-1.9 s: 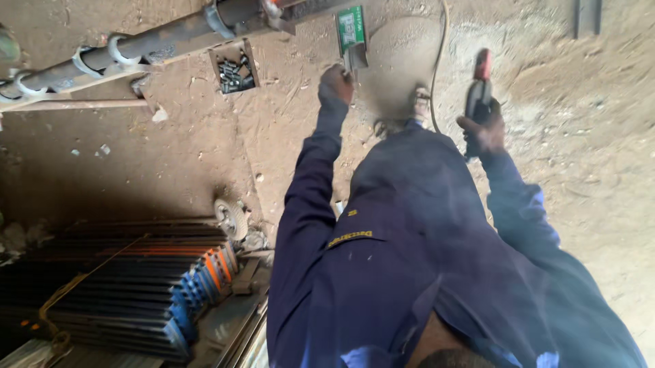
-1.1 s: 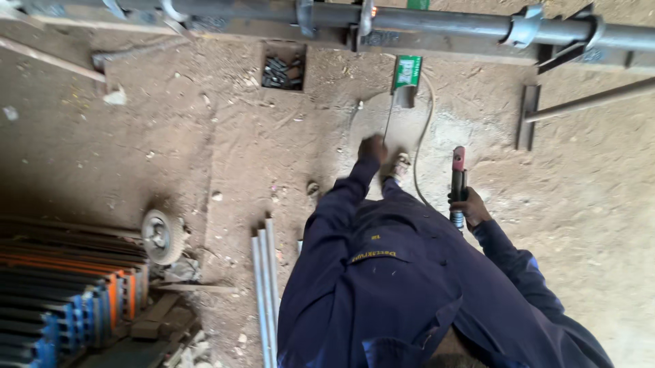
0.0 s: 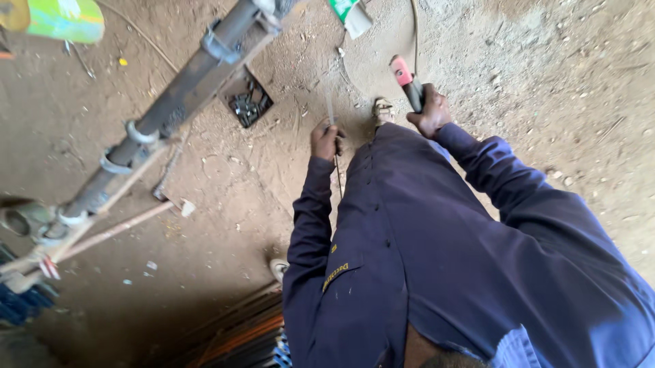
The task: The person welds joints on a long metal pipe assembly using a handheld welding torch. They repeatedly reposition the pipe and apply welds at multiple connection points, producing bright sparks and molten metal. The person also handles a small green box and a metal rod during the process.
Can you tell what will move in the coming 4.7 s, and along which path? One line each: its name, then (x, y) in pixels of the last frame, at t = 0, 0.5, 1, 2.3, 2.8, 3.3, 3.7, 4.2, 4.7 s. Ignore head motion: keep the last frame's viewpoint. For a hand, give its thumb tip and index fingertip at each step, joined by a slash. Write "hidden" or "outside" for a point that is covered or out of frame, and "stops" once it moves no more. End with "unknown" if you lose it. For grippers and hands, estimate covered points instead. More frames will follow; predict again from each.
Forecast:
red and black welding electrode holder: (408, 84) (463, 84) (422, 102) (384, 108) (382, 109) (415, 121) (405, 129) (396, 126) (397, 126)
thin welding rod: (334, 138) (375, 36) (330, 70) (295, 85) (294, 83) (384, 59) (393, 71) (375, 66) (373, 61)
flanged metal collar: (220, 46) (220, 46) (220, 46) (220, 46) (220, 46) (236, 46) (215, 64) (185, 89) (185, 89)
left hand: (334, 128)/(338, 125) (368, 60)/(374, 46) (334, 78)/(349, 64) (309, 90)/(319, 76) (303, 87)/(310, 71) (263, 49)/(226, 17) (227, 89)/(202, 70) (292, 99)/(289, 92) (246, 50)/(240, 44)
right hand: (408, 115)/(422, 90) (446, 107)/(458, 104) (420, 132)/(413, 114) (385, 135)/(394, 119) (380, 137)/(400, 106) (395, 153)/(418, 116) (383, 158)/(412, 123) (374, 154)/(401, 121) (375, 154)/(403, 123)

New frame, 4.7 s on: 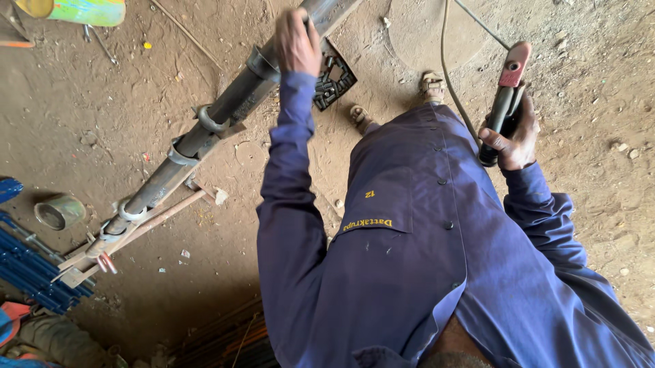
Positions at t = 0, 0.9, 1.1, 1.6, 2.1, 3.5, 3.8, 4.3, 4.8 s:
red and black welding electrode holder: (506, 99) (483, 121) (483, 129) (505, 138) (484, 83) (458, 78) (452, 76) (446, 60) (445, 67)
thin welding rod: (481, 22) (449, 35) (454, 39) (512, 51) (468, 7) hidden outside outside outside
small metal pin: (305, 20) outside outside outside outside hidden hidden hidden hidden
left hand: (308, 20)/(301, 13) outside outside outside (231, 39)/(222, 40) (279, 32)/(272, 32) (275, 28)/(263, 23) (267, 23)/(255, 26) (262, 22)/(248, 15)
right hand: (479, 132)/(506, 95) (454, 152)/(484, 117) (452, 157)/(489, 122) (465, 157)/(529, 132) (450, 117)/(511, 67) (412, 108)/(476, 83) (409, 104)/(465, 83) (402, 95)/(457, 71) (402, 99)/(455, 79)

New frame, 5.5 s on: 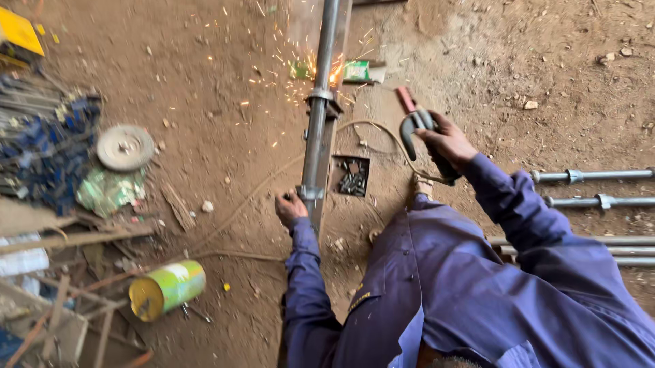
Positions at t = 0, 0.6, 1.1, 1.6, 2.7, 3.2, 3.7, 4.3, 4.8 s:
red and black welding electrode holder: (418, 123) (439, 193) (409, 218) (402, 221) (400, 217) (398, 219) stops
thin welding rod: (372, 99) (387, 117) (344, 153) (340, 159) (344, 159) (342, 160) stops
left hand: (291, 187)/(286, 193) (299, 185)/(294, 191) stops
right hand: (418, 135)/(422, 116) (441, 208)/(440, 182) (414, 237)/(416, 201) (408, 239)/(411, 205) (404, 237)/(410, 201) (401, 238)/(408, 202) (400, 240)/(407, 204) stops

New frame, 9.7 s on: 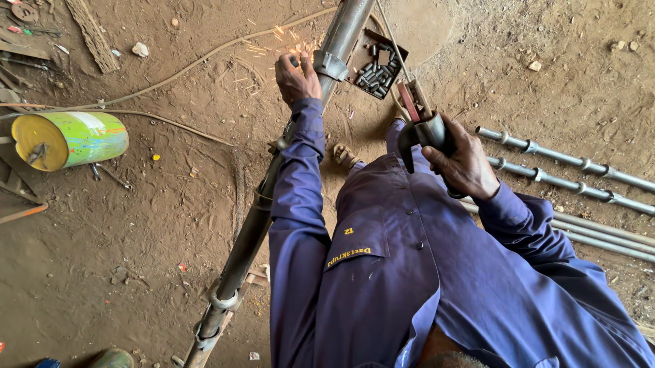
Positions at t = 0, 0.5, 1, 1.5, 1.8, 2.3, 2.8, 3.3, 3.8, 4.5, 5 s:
red and black welding electrode holder: (426, 127) (422, 128) (419, 128) (452, 121) (479, 96) (523, 38) (506, 71) (466, 125) (451, 138) (443, 140) (440, 144)
thin welding rod: (394, 40) (384, 43) (383, 45) (425, 33) (450, 12) outside (393, 63) (370, 122) (364, 127) (359, 131) (355, 138)
flanged metal collar: (331, 65) (331, 65) (331, 65) (327, 67) (320, 70) (337, 18) hidden hidden hidden hidden hidden
left hand: (304, 52)/(294, 59) (302, 51)/(294, 61) (302, 54)/(295, 61) (322, 57)/(300, 57) (332, 80)/(301, 62) (345, 32)/(312, 5) (304, 152)/(270, 143) (298, 162)/(261, 144) (295, 166)/(266, 145) (288, 168)/(258, 139) (283, 170)/(255, 141)
right hand: (425, 151)/(439, 113) (420, 152)/(433, 114) (418, 152)/(426, 119) (451, 148)/(461, 112) (478, 116)/(484, 90) (546, 75)/(513, 38) (523, 107)/(495, 59) (481, 152)/(457, 105) (467, 167)/(448, 120) (459, 171)/(440, 119) (458, 174)/(434, 124)

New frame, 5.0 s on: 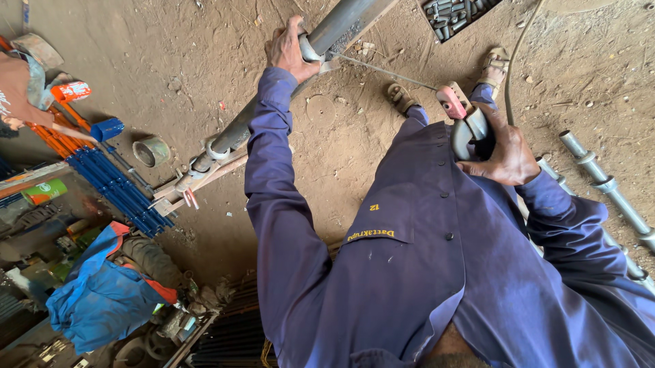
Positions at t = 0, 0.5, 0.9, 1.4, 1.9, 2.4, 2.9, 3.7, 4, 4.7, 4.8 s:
red and black welding electrode holder: (468, 128) (465, 128) (463, 127) (462, 127) (462, 125) (461, 125) (480, 124) (522, 120) (557, 104) (574, 8) outside
thin welding rod: (387, 72) (382, 72) (389, 75) (388, 75) (387, 74) (390, 76) (412, 69) (425, 51) (440, 36) outside outside
left hand: (316, 65)/(300, 19) (316, 65)/(300, 19) (317, 62)/(300, 18) (311, 66)/(301, 20) (318, 70)/(298, 21) (320, 65)/(301, 20) (318, 64)/(295, 18) (318, 64)/(303, 24) (313, 63)/(287, 26) (289, 98)/(264, 82) (288, 98)/(263, 83)
right hand: (462, 167)/(478, 102) (460, 167)/(474, 102) (456, 166)/(472, 101) (455, 165)/(471, 103) (454, 165)/(470, 100) (456, 163)/(471, 100) (468, 169)/(493, 101) (508, 167)/(535, 96) (536, 154)/(562, 77) (554, 89)/outside (555, 85)/outside

